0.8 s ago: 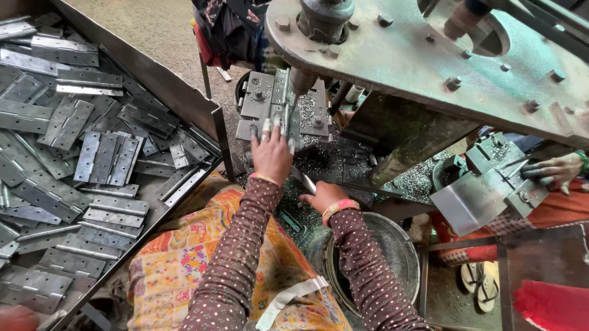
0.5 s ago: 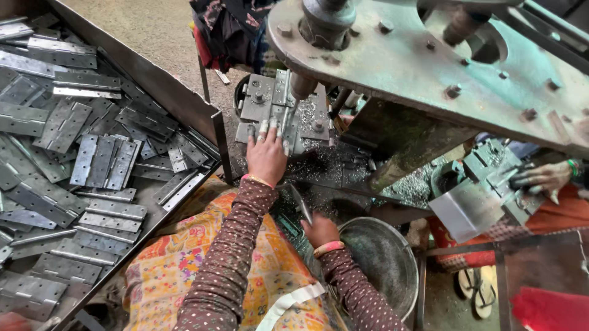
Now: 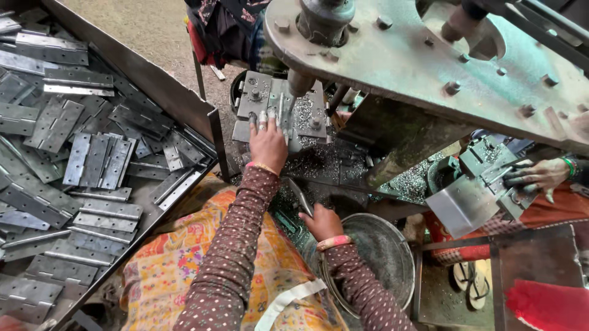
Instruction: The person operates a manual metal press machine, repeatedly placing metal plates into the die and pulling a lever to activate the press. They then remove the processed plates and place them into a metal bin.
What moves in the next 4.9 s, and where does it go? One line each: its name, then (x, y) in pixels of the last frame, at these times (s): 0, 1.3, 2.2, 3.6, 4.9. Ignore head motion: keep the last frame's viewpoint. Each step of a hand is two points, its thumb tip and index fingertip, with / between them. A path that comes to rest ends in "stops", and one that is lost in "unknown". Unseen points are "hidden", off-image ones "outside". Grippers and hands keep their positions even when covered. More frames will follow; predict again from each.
metal press lever: (300, 197) (300, 195) (296, 201) (301, 186) (300, 177)
steel hinge plate: (280, 110) (280, 104) (279, 96) (280, 122) (280, 103)
left hand: (279, 134)/(275, 128) (280, 132)/(276, 132) (278, 122)/(273, 129) (282, 152)/(279, 139) (279, 125)/(279, 125)
right hand: (301, 215)/(316, 216) (298, 213)/(314, 209) (299, 219)/(311, 216) (305, 182)/(321, 177) (301, 201)/(315, 197)

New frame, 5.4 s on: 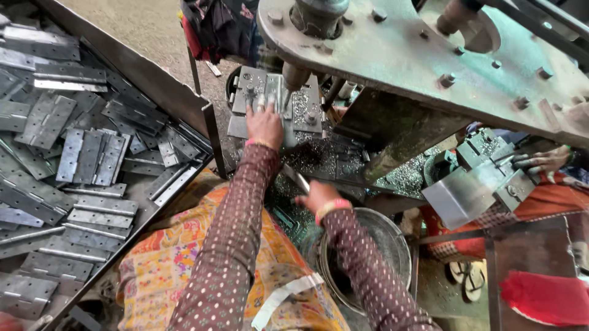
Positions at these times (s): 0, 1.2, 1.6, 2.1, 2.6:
metal press lever: (297, 178) (303, 190) (303, 193) (308, 193) (298, 185)
steel hinge plate: (78, 155) (78, 155) (75, 166) (116, 163) (275, 130)
left hand: (276, 122)/(276, 123) (210, 156)/(204, 150) (73, 180)/(47, 176) (118, 176)/(112, 166) (283, 150)/(272, 131)
right hand: (300, 202)/(314, 197) (304, 206)/(318, 206) (304, 212)/(322, 214) (305, 208)/(321, 206) (298, 206)/(315, 201)

